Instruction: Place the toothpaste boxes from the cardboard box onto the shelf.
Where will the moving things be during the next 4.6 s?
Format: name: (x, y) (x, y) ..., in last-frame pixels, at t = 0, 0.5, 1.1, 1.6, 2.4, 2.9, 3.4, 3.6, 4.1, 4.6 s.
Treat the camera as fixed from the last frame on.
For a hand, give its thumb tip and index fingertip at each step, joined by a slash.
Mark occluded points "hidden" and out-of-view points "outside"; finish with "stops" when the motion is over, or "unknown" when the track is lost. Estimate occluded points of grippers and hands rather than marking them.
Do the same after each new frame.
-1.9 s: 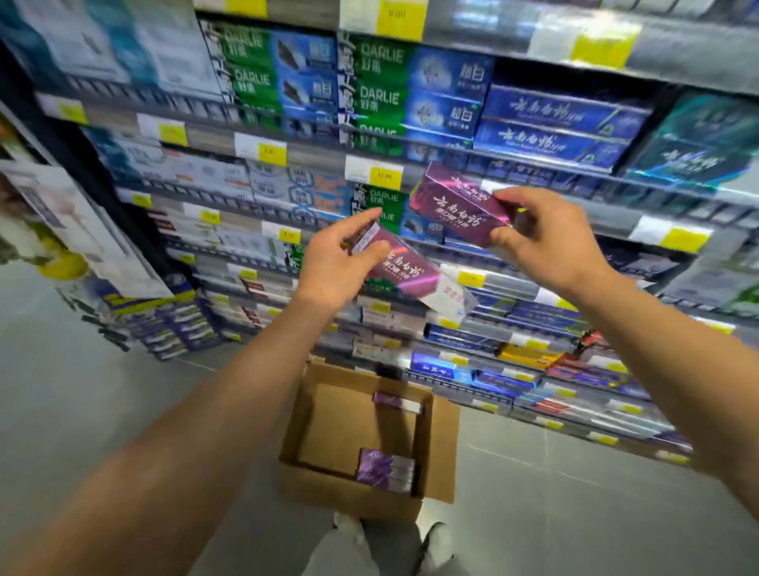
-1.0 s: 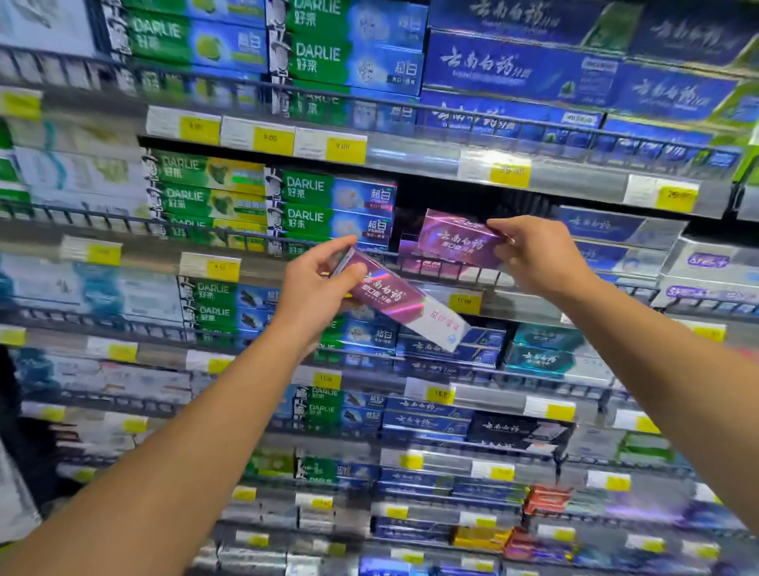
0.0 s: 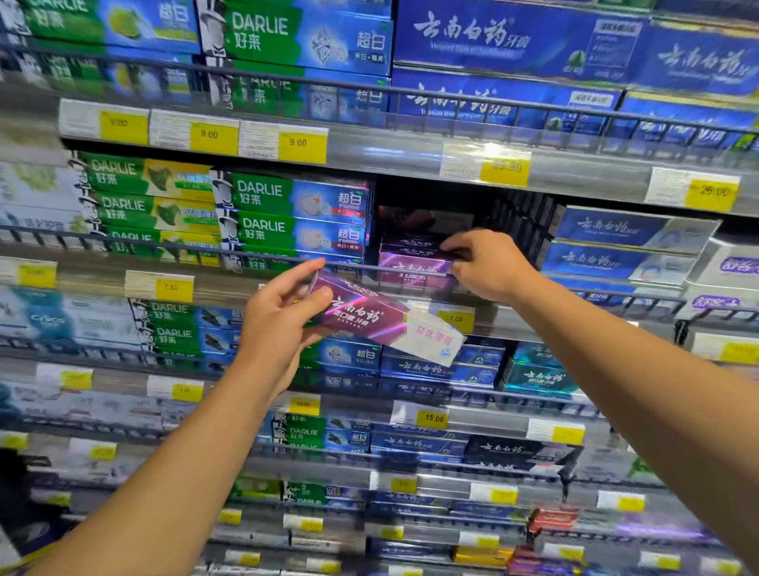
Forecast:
purple and white toothpaste box: (429, 268) hidden hidden hidden (446, 253) (446, 253) hidden hidden hidden hidden
purple and white toothpaste box: (387, 319) (418, 287) (436, 260) (430, 258) (447, 279) stops
left hand: (328, 294)/(327, 262) (360, 272)/(356, 238) (325, 283)/(322, 265) (349, 316)/(348, 290) (442, 317)/(430, 258) (433, 321)/(421, 266) (339, 525)/(326, 480) outside/(304, 559) outside outside
right hand: (458, 265)/(442, 246) (429, 290)/(414, 256) (450, 253)/(437, 228) (445, 256)/(433, 229) (481, 308)/(474, 268) (476, 319)/(476, 272) (364, 557)/(364, 506) outside/(344, 575) outside outside

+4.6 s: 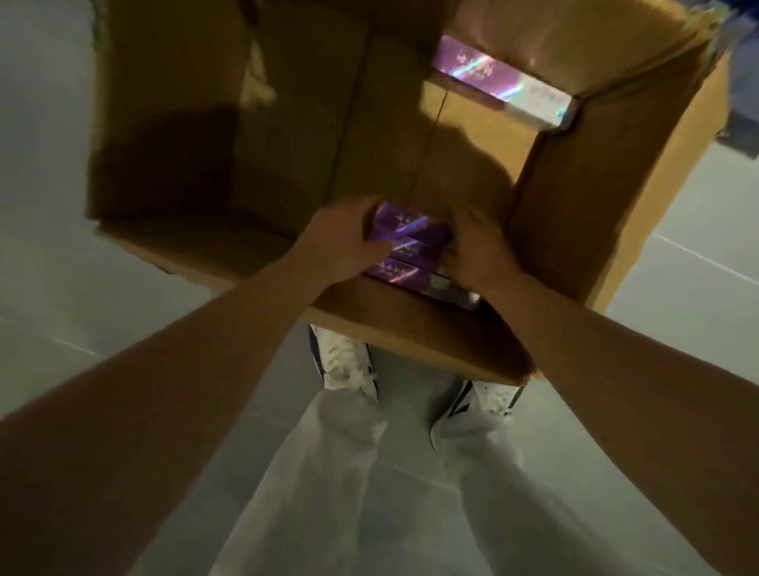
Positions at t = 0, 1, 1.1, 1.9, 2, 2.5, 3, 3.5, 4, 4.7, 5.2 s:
purple and white toothpaste box: (425, 230) (395, 156) (398, 152) hidden hidden hidden hidden hidden hidden hidden hidden
left hand: (389, 243)/(377, 195) (355, 121)/(364, 107) (361, 111)/(366, 101) unknown
right hand: (443, 255)/(453, 223) (484, 147)/(480, 78) (492, 117)/(477, 66) unknown

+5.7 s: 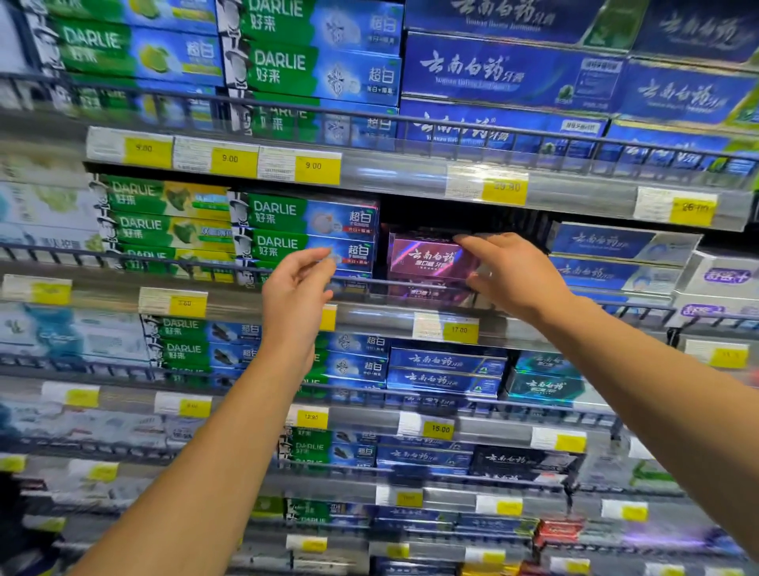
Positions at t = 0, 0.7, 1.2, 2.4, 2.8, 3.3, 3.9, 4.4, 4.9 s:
left hand: (329, 259)/(330, 250) (334, 322)/(337, 314) (379, 484)/(372, 460) outside outside outside outside outside outside
right hand: (471, 276)/(460, 236) (461, 278)/(468, 233) (421, 486)/(422, 439) outside outside outside outside outside outside

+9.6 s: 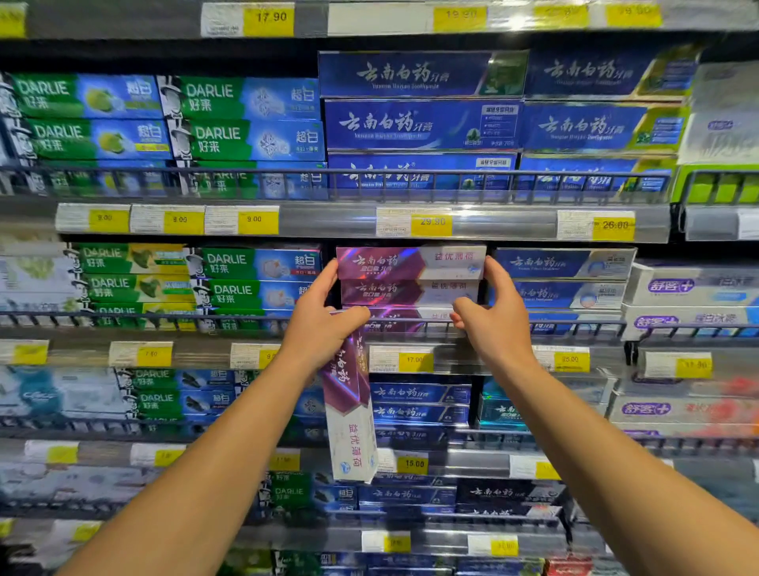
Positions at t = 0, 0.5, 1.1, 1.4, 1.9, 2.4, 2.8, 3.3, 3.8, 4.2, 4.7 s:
purple and white toothpaste box: (349, 401) (352, 406) (354, 402) (371, 373) (392, 300) (415, 267) (414, 259) stops
left hand: (364, 311)/(338, 258) (375, 311)/(341, 260) (387, 309)/(347, 255) (343, 288)/(331, 267) (349, 301)/(317, 283) (368, 294)/(334, 245) (367, 293)/(346, 249) (371, 297)/(344, 256) (379, 298)/(347, 257) (374, 319)/(354, 261) (397, 333)/(380, 273)
right hand: (459, 304)/(476, 256) (448, 301)/(464, 264) (455, 306)/(479, 261) (407, 350)/(403, 342) (449, 306)/(470, 292) (467, 296)/(481, 258) (468, 293)/(492, 253) (459, 297)/(488, 256) (454, 296)/(482, 255) (432, 322)/(448, 267) (431, 337)/(441, 277)

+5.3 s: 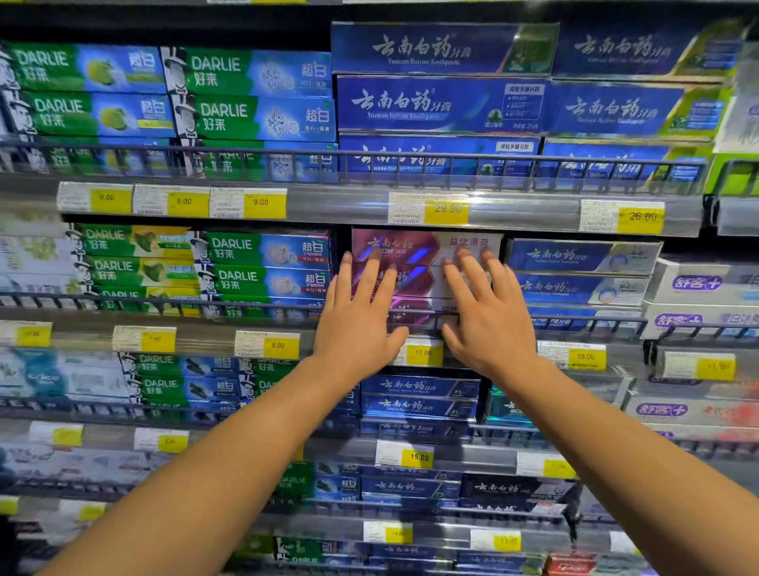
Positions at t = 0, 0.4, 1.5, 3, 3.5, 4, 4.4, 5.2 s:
left hand: (408, 321)/(389, 262) (407, 321)/(387, 261) (400, 339)/(384, 296) (391, 340)/(377, 289) (389, 354)/(376, 299) (392, 319)/(371, 258) (392, 313)/(362, 256) (394, 316)/(364, 260)
right hand: (443, 326)/(454, 266) (444, 324)/(455, 268) (454, 347)/(457, 312) (453, 340)/(462, 293) (452, 360)/(459, 311) (461, 318)/(481, 265) (457, 311)/(476, 257) (459, 313)/(473, 262)

